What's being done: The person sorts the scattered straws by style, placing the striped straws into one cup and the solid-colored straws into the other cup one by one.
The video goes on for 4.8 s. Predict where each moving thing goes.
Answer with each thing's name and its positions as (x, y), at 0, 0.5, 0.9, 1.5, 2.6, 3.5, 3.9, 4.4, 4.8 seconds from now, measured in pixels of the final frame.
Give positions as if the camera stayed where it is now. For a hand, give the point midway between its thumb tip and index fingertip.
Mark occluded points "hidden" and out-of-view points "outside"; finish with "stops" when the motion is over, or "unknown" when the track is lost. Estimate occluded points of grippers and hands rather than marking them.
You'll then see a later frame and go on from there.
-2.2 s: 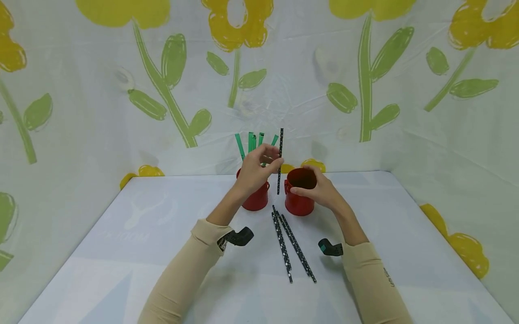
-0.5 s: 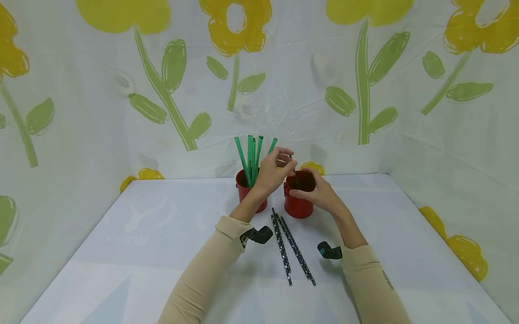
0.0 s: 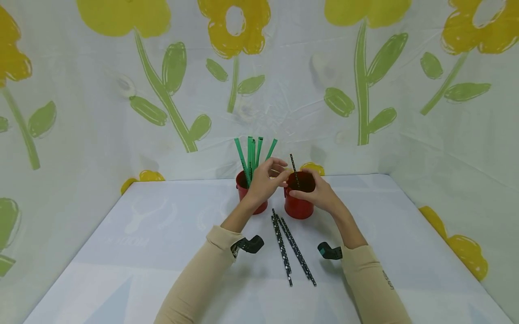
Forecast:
black patterned straw: (282, 251) (282, 251) (282, 251) (282, 251) (282, 251) (281, 250) (277, 251) (267, 251) (257, 250)
left hand: (287, 168) (282, 185) (279, 202) (275, 215) (275, 228) (274, 232) (273, 232) (267, 231) (264, 230)

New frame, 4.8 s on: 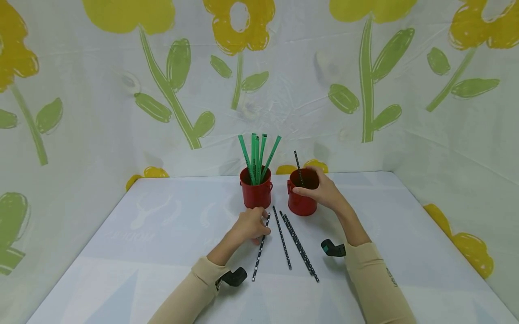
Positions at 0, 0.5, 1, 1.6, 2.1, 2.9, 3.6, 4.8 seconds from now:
black patterned straw: (261, 247) (259, 247) (258, 247) (261, 241) (268, 230) (272, 213) (277, 201) (299, 150)
left hand: (268, 227) (269, 229) (269, 230) (269, 220) (272, 209) (275, 199) (277, 188) (297, 136)

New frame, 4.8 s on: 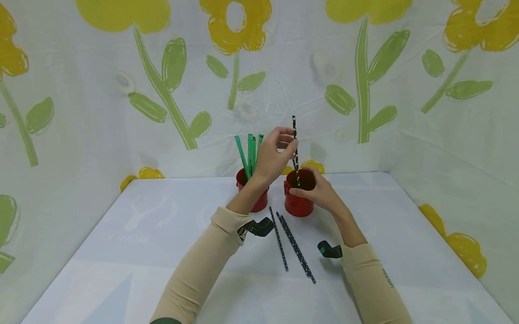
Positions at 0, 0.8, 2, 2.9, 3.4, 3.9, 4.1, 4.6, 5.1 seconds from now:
black patterned straw: (296, 151) (296, 169) stops
left hand: (294, 136) (293, 151) (279, 175) (276, 200) (276, 208) (277, 216) (277, 219) (278, 223) (274, 222)

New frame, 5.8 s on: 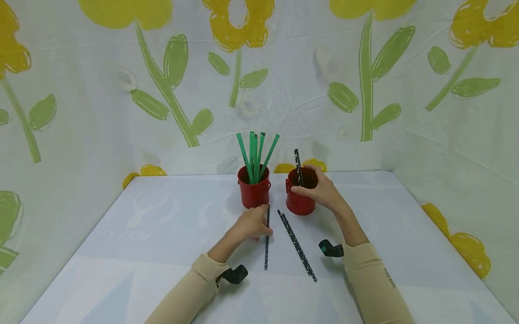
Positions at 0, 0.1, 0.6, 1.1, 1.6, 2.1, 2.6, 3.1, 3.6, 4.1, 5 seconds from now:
black patterned straw: (268, 237) (265, 236) (263, 235) (264, 234) (265, 227) (268, 217) (272, 210) (273, 207) (273, 204) (277, 193) (288, 157)
left hand: (270, 222) (269, 222) (269, 223) (271, 223) (272, 218) (272, 211) (273, 206) (273, 204) (275, 201) (279, 189) (288, 153)

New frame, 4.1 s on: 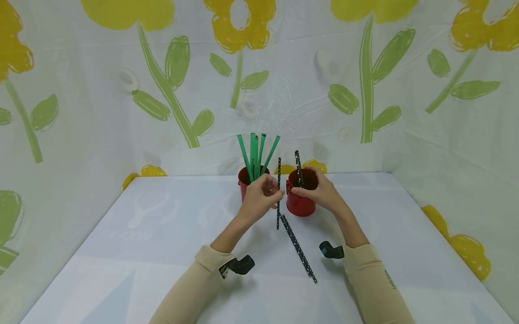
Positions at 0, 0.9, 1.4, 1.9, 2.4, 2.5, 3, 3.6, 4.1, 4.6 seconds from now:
black patterned straw: (278, 193) (289, 158) (290, 157) (294, 163) (295, 165) (294, 167) (289, 172) stops
left hand: (280, 190) (289, 154) (292, 154) (295, 164) (297, 167) (296, 168) (289, 161) (278, 160) (280, 180) (280, 191)

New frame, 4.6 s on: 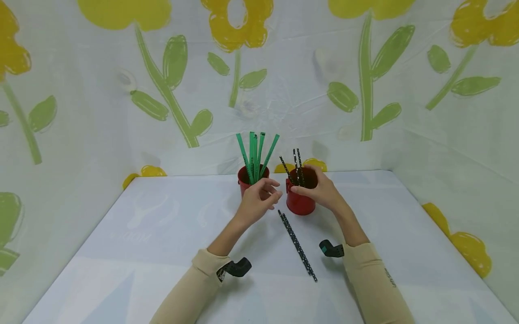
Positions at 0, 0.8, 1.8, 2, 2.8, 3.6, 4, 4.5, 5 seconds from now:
black patterned straw: (294, 242) (294, 242) (295, 242) (295, 243) (283, 245) (267, 244) (267, 238) (270, 232) (272, 228)
left hand: (279, 190) (284, 206) (284, 223) (284, 223) (278, 228) (278, 225) (278, 224) (279, 213) (280, 208)

